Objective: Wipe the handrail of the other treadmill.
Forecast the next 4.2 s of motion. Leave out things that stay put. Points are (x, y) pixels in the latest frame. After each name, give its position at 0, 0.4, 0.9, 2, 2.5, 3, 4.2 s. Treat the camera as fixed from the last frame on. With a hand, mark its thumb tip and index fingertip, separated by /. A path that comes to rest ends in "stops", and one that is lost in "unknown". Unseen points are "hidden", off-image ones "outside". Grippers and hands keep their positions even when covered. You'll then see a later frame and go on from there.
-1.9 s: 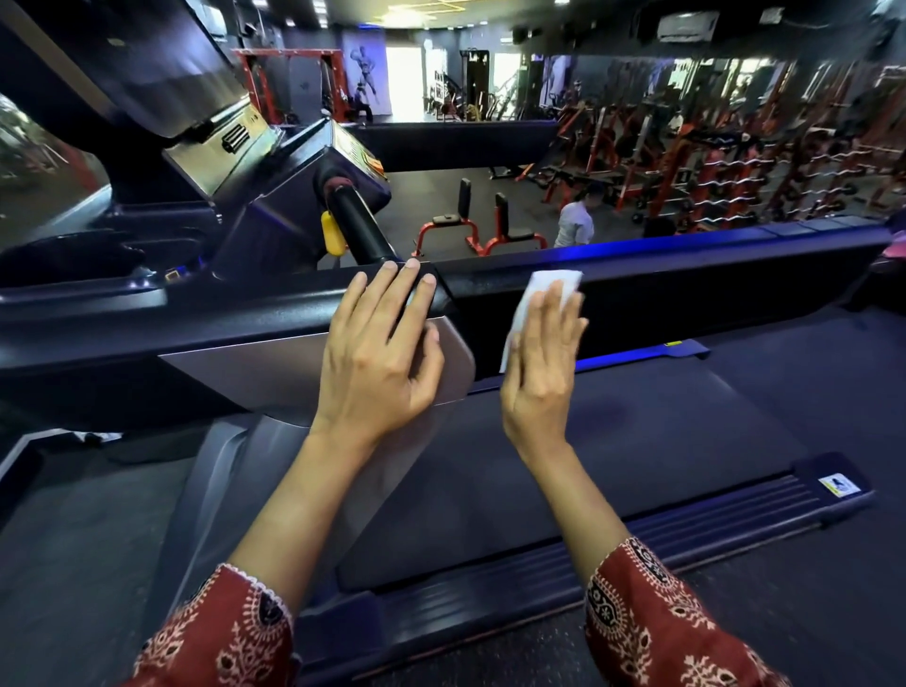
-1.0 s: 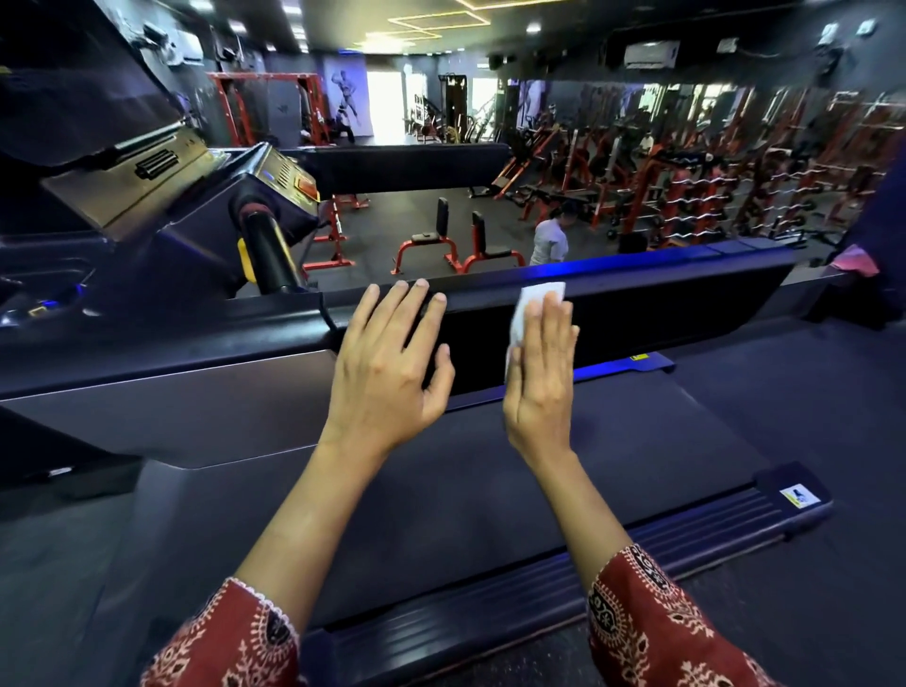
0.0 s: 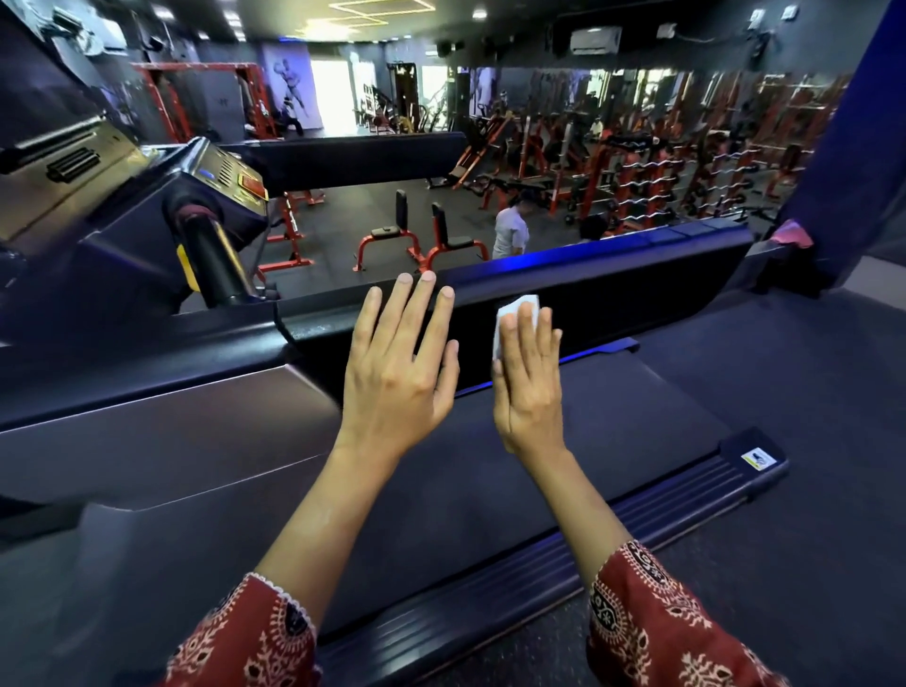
white cleaning wipe: (515, 326) (589, 306) (648, 275) (719, 271) (705, 284) (704, 247) (652, 236)
left hand: (441, 332)/(435, 283) (513, 323)/(511, 277) (583, 315)/(585, 271) (657, 290)/(657, 247) (659, 285)/(657, 243) (667, 260)/(640, 233) (636, 251)/(604, 242)
right hand: (505, 351)/(521, 306) (571, 322)/(602, 275) (636, 294)/(670, 246) (707, 287)/(746, 245) (696, 299)/(736, 260) (710, 250)/(696, 221) (663, 238)/(646, 229)

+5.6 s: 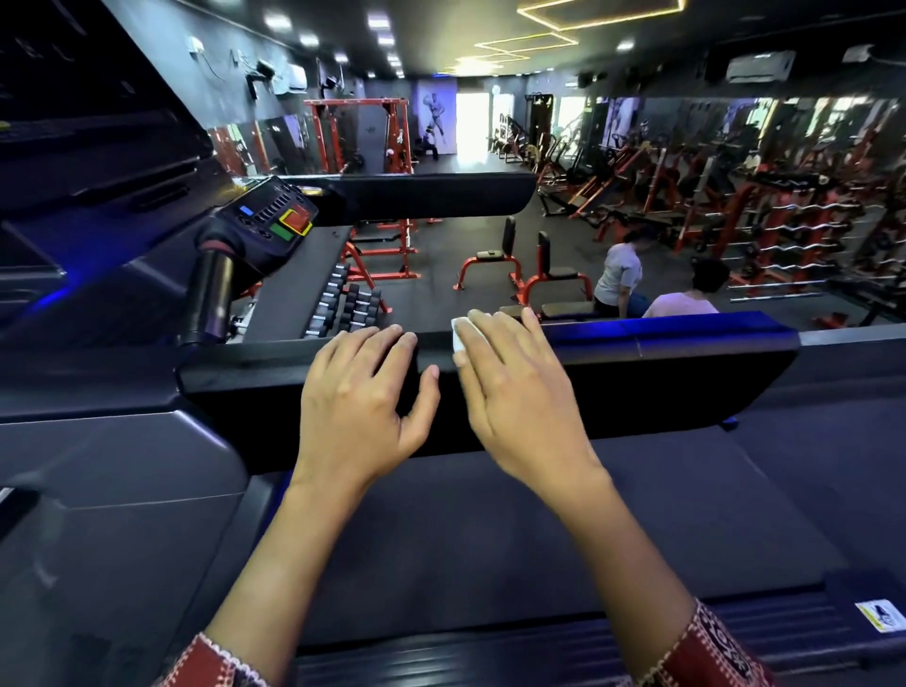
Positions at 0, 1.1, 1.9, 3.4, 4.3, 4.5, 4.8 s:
white cleaning wipe: (471, 340) (261, 350) (141, 374) (6, 443) (219, 395) (214, 398) (287, 409)
left hand: (421, 357)/(401, 332) (182, 374)/(180, 345) (16, 399)/(13, 369) outside (101, 423)/(91, 374) (139, 421)/(129, 372) (193, 435)/(184, 382)
right hand: (481, 343)/(479, 322) (258, 361)/(277, 331) (126, 377)/(154, 343) (30, 456)/outside (213, 405)/(234, 349) (242, 428)/(229, 377) (283, 431)/(275, 381)

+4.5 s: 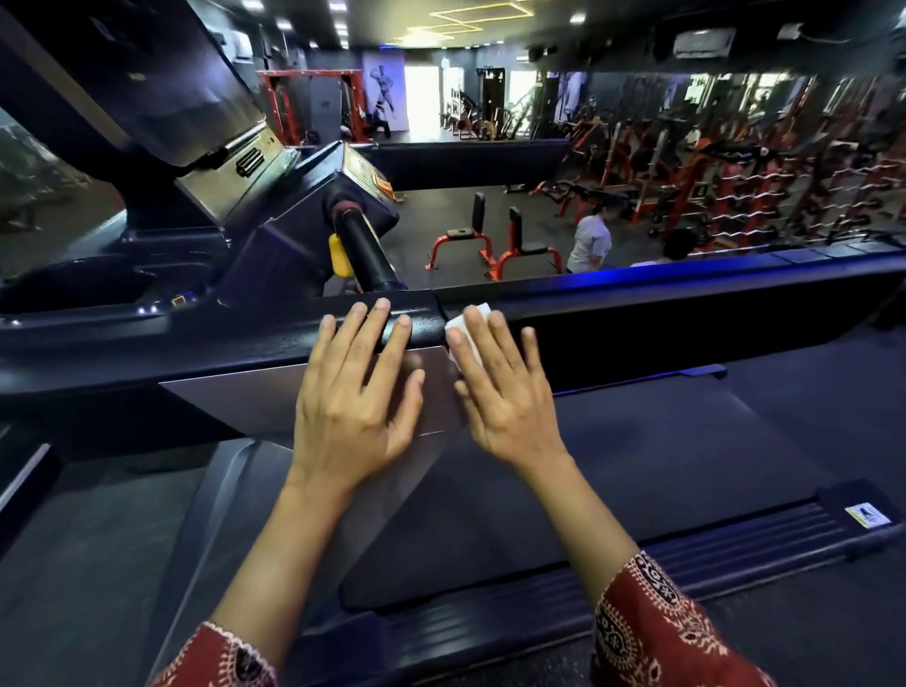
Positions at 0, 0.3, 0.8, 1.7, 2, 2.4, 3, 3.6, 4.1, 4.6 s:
white cleaning wipe: (469, 334) (532, 340) (572, 327) (698, 305) (746, 315) (842, 285) (868, 274) outside (862, 266) (772, 251)
left hand: (410, 358)/(395, 313) (452, 369)/(443, 320) (531, 340)/(523, 293) (635, 327)/(621, 280) (699, 316)/(687, 273) (773, 298)/(759, 261) (848, 275)/(814, 253) outside/(903, 267) (847, 277)/(820, 275) (763, 262)/(748, 264)
right hand: (486, 362)/(498, 310) (516, 363)/(532, 314) (580, 352)/(591, 303) (696, 311)/(707, 264) (752, 323)/(794, 275) (838, 285)/(861, 243) (897, 248)/(858, 240) outside (867, 256)/(847, 262) (775, 238)/(758, 244)

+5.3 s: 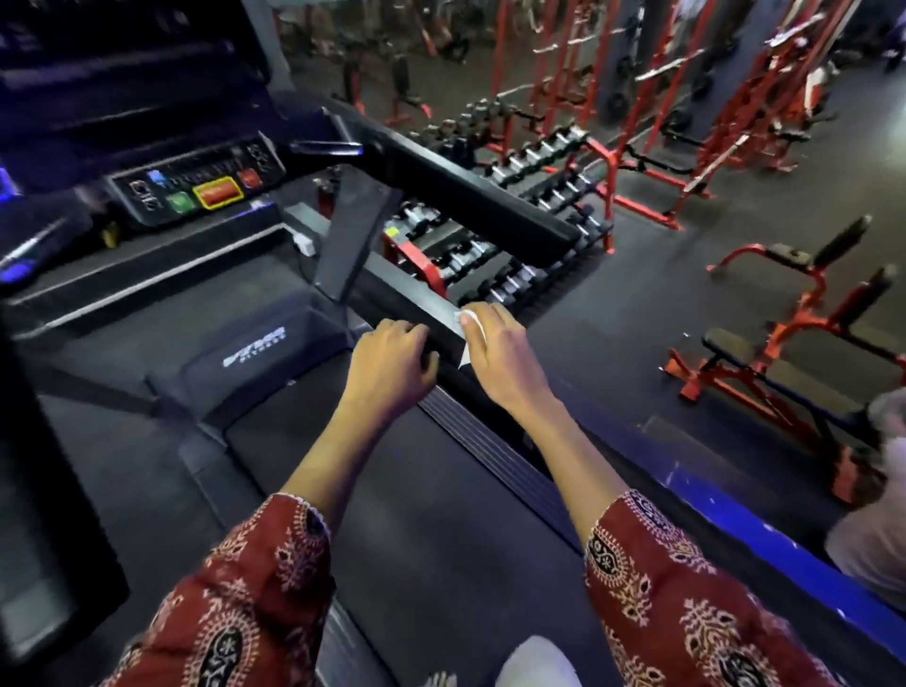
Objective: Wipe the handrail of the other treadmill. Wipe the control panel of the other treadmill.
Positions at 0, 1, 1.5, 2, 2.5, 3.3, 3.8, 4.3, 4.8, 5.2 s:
white cleaning wipe: (469, 331) (242, 254) (85, 288) (133, 400) (72, 522) (78, 566) (75, 556) (73, 529) (79, 492) (50, 485)
left hand: (430, 352)/(418, 340) (230, 304)/(217, 309) (106, 317)/(94, 347) (195, 425)/(180, 447) (144, 546)/(85, 596) (112, 597)/(68, 626) (117, 606)/(86, 621) (107, 572)/(71, 577) (95, 548)/(62, 543) (89, 544)/(57, 540)
right hand: (468, 318)/(463, 318) (229, 244)/(226, 257) (59, 283)/(62, 305) (117, 398)/(114, 423) (70, 523)/(24, 539) (104, 568)/(65, 570) (90, 556)/(67, 542) (95, 529)/(53, 520) (95, 497)/(51, 485) (73, 493)/(26, 477)

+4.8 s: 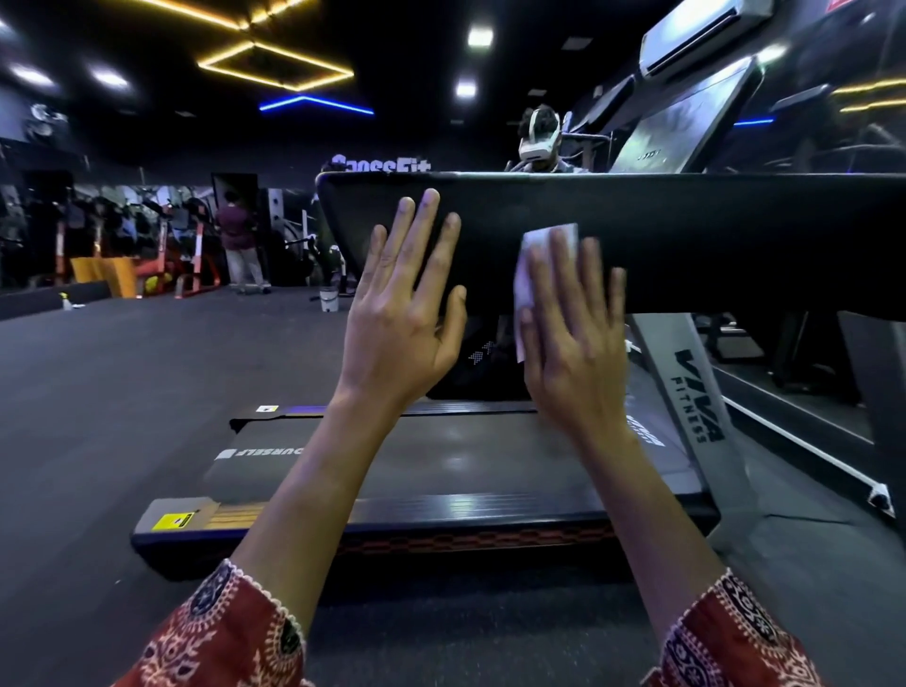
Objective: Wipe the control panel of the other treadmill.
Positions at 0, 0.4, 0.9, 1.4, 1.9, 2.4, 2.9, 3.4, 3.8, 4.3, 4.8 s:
white cleaning wipe: (545, 276) (536, 213) (596, 258) (630, 242) (650, 225) (739, 244) (636, 220) (673, 256) (723, 234) (785, 241) (808, 261)
left hand: (449, 278)/(442, 212) (456, 271)/(445, 205) (489, 291)/(487, 230) (551, 273)/(557, 209) (582, 285)/(586, 213) (645, 267)/(640, 191) (528, 275)/(504, 202) (549, 301)/(547, 242) (626, 284)/(631, 230) (671, 275)/(679, 219) (668, 302)/(683, 258)
right hand: (537, 296)/(552, 239) (529, 246)/(544, 181) (566, 283)/(590, 226) (625, 273)/(644, 215) (663, 251)/(689, 192) (716, 258)/(753, 203) (594, 235)/(626, 176) (647, 270)/(680, 212) (701, 253)/(734, 197) (755, 258)/(793, 204) (777, 265)/(822, 219)

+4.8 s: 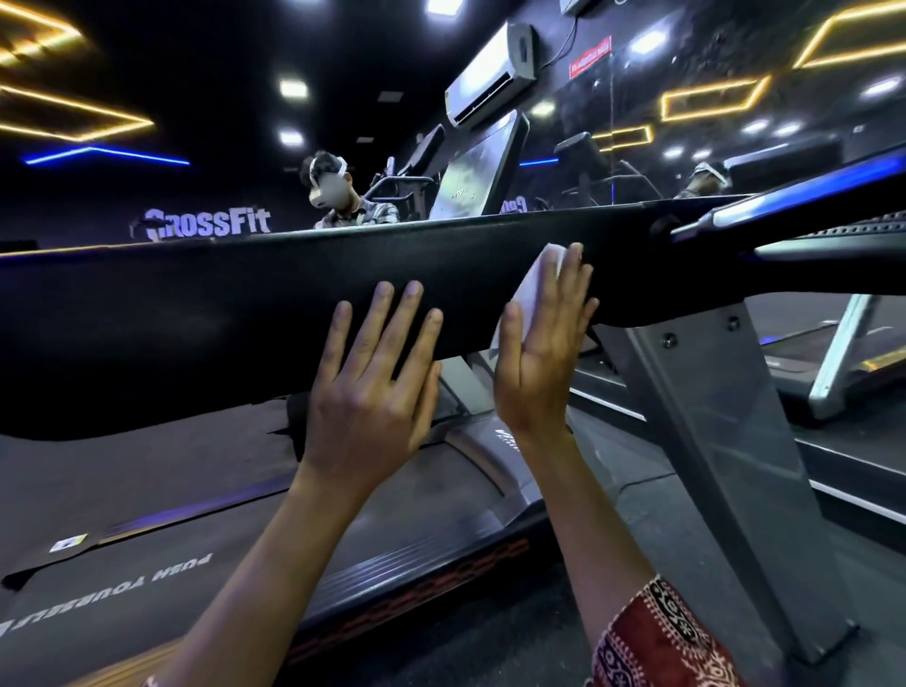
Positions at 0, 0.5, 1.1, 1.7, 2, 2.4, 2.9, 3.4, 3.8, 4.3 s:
white cleaning wipe: (537, 290) (567, 254) (598, 276) (574, 272) (449, 293) (341, 259) (291, 251) (440, 241) (551, 221) (613, 228)
left hand: (423, 351)/(426, 305) (473, 314)/(472, 264) (535, 303)/(536, 254) (473, 317)/(474, 260) (304, 359)/(298, 286) (235, 333)/(219, 251) (223, 274)/(221, 238) (325, 247)/(320, 261) (481, 216)/(462, 251) (578, 220)/(552, 239)
right hand: (512, 299)/(539, 251) (540, 263)/(565, 211) (591, 287)/(613, 246) (553, 279)/(582, 235) (417, 304)/(463, 246) (309, 271)/(341, 209) (304, 233)/(320, 231) (431, 226)/(438, 235) (549, 209)/(546, 221) (623, 203)/(622, 219)

